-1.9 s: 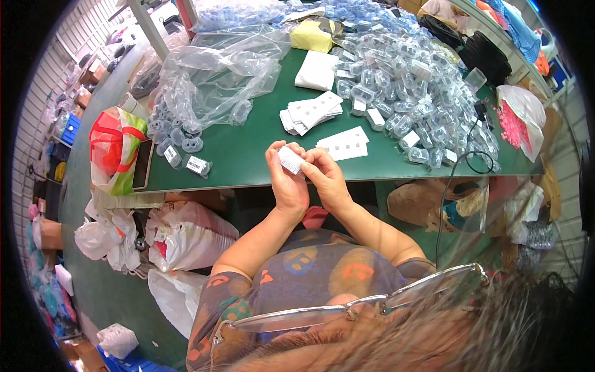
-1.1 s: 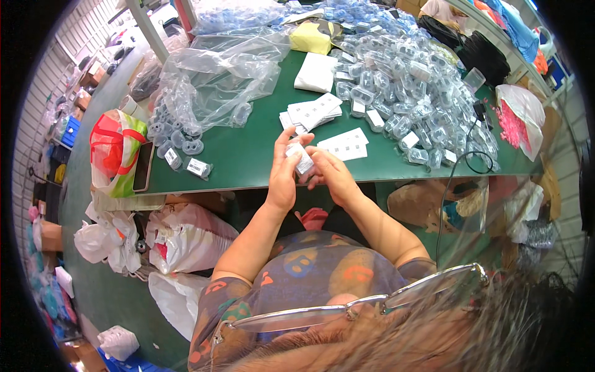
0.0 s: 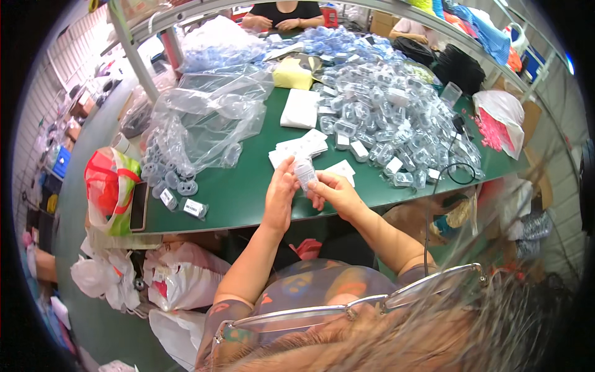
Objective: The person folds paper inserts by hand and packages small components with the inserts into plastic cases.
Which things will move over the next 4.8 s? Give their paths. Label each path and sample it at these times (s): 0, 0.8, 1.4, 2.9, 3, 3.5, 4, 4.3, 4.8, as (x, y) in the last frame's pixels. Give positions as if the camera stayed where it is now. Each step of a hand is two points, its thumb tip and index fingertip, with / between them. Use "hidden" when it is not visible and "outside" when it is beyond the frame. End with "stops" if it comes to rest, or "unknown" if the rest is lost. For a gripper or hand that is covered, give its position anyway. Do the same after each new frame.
small clear packet with component and folded insert: (305, 173) (289, 177) (288, 174) hidden hidden hidden hidden hidden hidden
white printed paper insert: (338, 171) (338, 171) (338, 171) (326, 182) (327, 177) (319, 182) (333, 168) (329, 183) (317, 191)
left hand: (284, 172)/(292, 158) (273, 169)/(284, 161) (290, 176)/(287, 164) (283, 187)/(290, 181) (282, 188)/(290, 182) (306, 188)/(307, 179) (297, 190)/(299, 179) (305, 203)/(309, 191) (303, 195)/(303, 191)
right hand: (311, 182)/(303, 183) (297, 195)/(296, 171) (298, 189)/(296, 174) (331, 187)/(332, 172) (333, 182)/(334, 173) (323, 183)/(323, 172) (340, 158)/(335, 154) (330, 168)/(325, 163) (321, 193)/(315, 188)

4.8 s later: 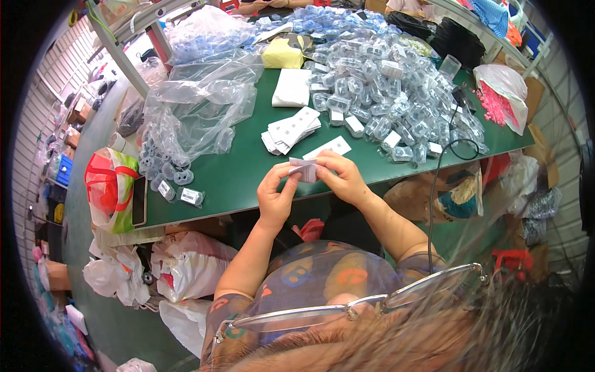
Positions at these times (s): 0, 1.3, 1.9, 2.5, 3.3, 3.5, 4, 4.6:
white printed paper insert: (304, 169) (318, 176) (318, 170) (316, 171) (316, 169) (315, 171) (301, 171) (301, 170)
left hand: (297, 175)/(297, 170) (312, 176)/(317, 170) (320, 179)/(322, 175) (319, 180)/(319, 172) (321, 184)/(323, 191) (314, 183)/(321, 187) (296, 168)/(302, 163) (294, 173)/(306, 161)
right hand: (316, 171)/(309, 167) (318, 171)/(323, 164) (325, 164)/(327, 160) (324, 160)/(323, 160) (321, 160)/(321, 156) (322, 156)/(318, 156) (322, 175)/(312, 168) (312, 169)/(313, 164)

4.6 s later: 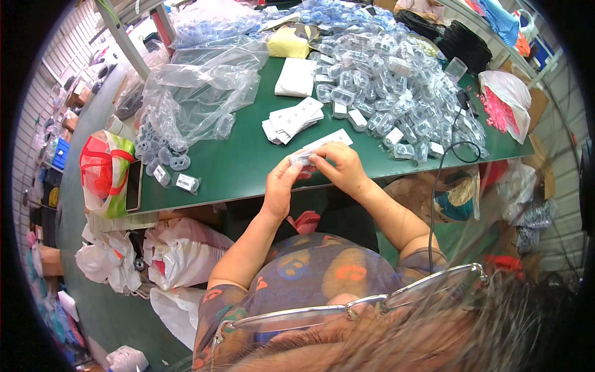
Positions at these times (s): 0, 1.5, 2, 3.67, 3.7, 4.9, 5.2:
white printed paper insert: (302, 160) (300, 163) (300, 168) (303, 181) (304, 181) (310, 179) (350, 144)
left hand: (294, 163)/(307, 151) (302, 164)/(309, 156) (296, 163)/(301, 161) (298, 178)/(301, 191) (300, 180)/(303, 191) (306, 176)/(304, 184) (259, 156)/(260, 162)
right hand: (313, 160)/(314, 155) (308, 162)/(313, 160) (304, 165)/(307, 168) (309, 184)/(305, 192) (309, 182)/(305, 191) (313, 177)/(313, 186) (354, 144)/(350, 149)

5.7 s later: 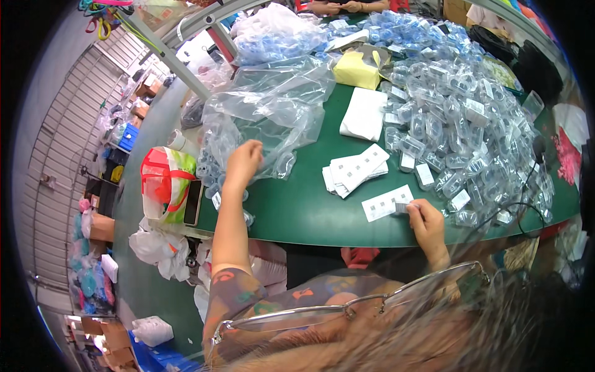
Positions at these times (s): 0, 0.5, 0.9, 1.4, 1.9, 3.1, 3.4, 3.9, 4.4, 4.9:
white printed paper insert: (402, 207) (398, 208) (406, 204) (367, 232) (352, 251) (386, 229) (369, 232) (361, 253) (361, 244) (340, 246)
small clear packet with gray ring components: (284, 165) (314, 190) (298, 191) (339, 222) (334, 222) (344, 223) (360, 248) (357, 263) (348, 230) (341, 228)
left hand: (261, 147)/(259, 146) (315, 192)/(306, 182) (295, 200)/(303, 186) (333, 234)/(345, 212) (326, 218)/(326, 202) (344, 227)/(345, 205) (361, 251)/(363, 218) (357, 250)/(355, 212) (327, 221)/(338, 198) (327, 215)/(340, 203)
right hand: (410, 209)/(410, 211) (405, 209)/(407, 208) (413, 205)/(410, 209) (376, 230)/(370, 231) (361, 249)/(359, 248) (394, 225)/(384, 228) (379, 229)/(371, 227) (367, 254)/(367, 251) (366, 249)/(367, 245) (344, 250)/(348, 247)

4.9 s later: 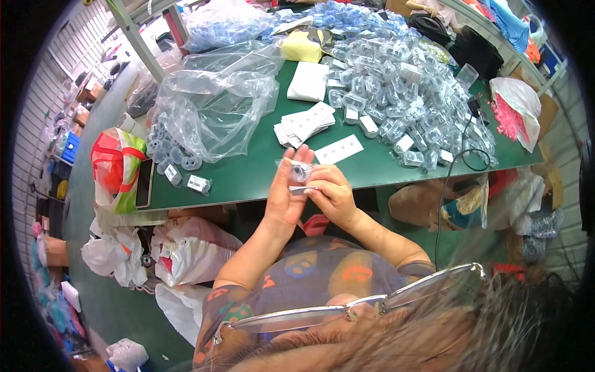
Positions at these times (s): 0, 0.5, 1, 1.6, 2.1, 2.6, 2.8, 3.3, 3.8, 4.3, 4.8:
white printed paper insert: (301, 189) (322, 174) (316, 178) (318, 172) (318, 178) (319, 180) (318, 180) (320, 178) (316, 174) (306, 173) (307, 174)
small clear packet with gray ring components: (299, 172) (294, 163) (294, 164) (293, 163) (295, 163) (294, 161) (295, 162) (304, 164) (302, 160) (303, 171) (306, 172)
left hand: (285, 161)/(294, 152) (285, 160)/(293, 152) (297, 164)/(296, 150) (300, 162)/(294, 148) (303, 165)/(294, 149) (302, 163)/(295, 147) (303, 164)/(295, 148) (313, 169)/(308, 157) (310, 166)/(313, 153) (289, 153)/(300, 144) (290, 155)/(303, 154)
right hand: (307, 192)/(310, 188) (330, 175)/(330, 182) (321, 179)/(321, 189) (326, 174)/(322, 185) (320, 179)/(319, 191) (320, 181)/(322, 196) (319, 182)/(321, 196) (320, 179)/(314, 190) (317, 184)/(310, 193) (314, 189)/(317, 194) (318, 189)/(318, 184)

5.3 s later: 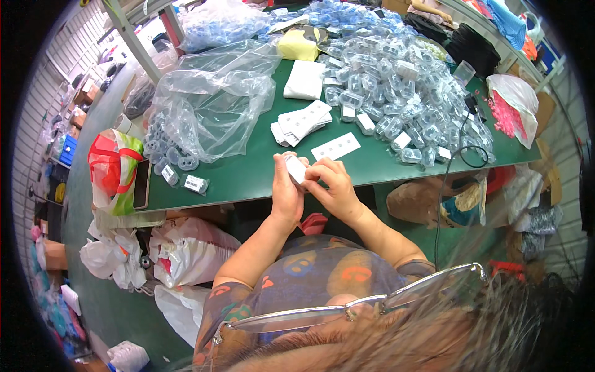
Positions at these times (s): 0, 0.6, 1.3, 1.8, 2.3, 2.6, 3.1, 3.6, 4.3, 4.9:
white printed paper insert: (297, 169) (299, 164) (299, 174) (296, 173) (294, 174) (297, 170) (304, 172) (302, 172) (298, 173) (308, 174)
small clear packet with gray ring components: (296, 168) (299, 165) (299, 173) (297, 173) (295, 175) (298, 171) (304, 174) (303, 173) (299, 174) (308, 175)
left hand: (275, 156)/(296, 156) (294, 161)/(296, 146) (277, 160)/(296, 149) (274, 165)/(294, 149) (275, 174)/(289, 155) (281, 175)/(285, 154) (294, 175)/(295, 155) (278, 166)/(290, 157) (273, 169)/(287, 154) (286, 172)/(299, 155)
right hand: (307, 184)/(309, 177) (314, 182)/(312, 174) (305, 190)/(311, 171) (304, 193)/(306, 166) (302, 194)/(302, 170) (306, 187)/(306, 165) (312, 189)/(314, 168) (310, 188)/(308, 165) (312, 180)/(305, 166) (316, 181)/(313, 170)

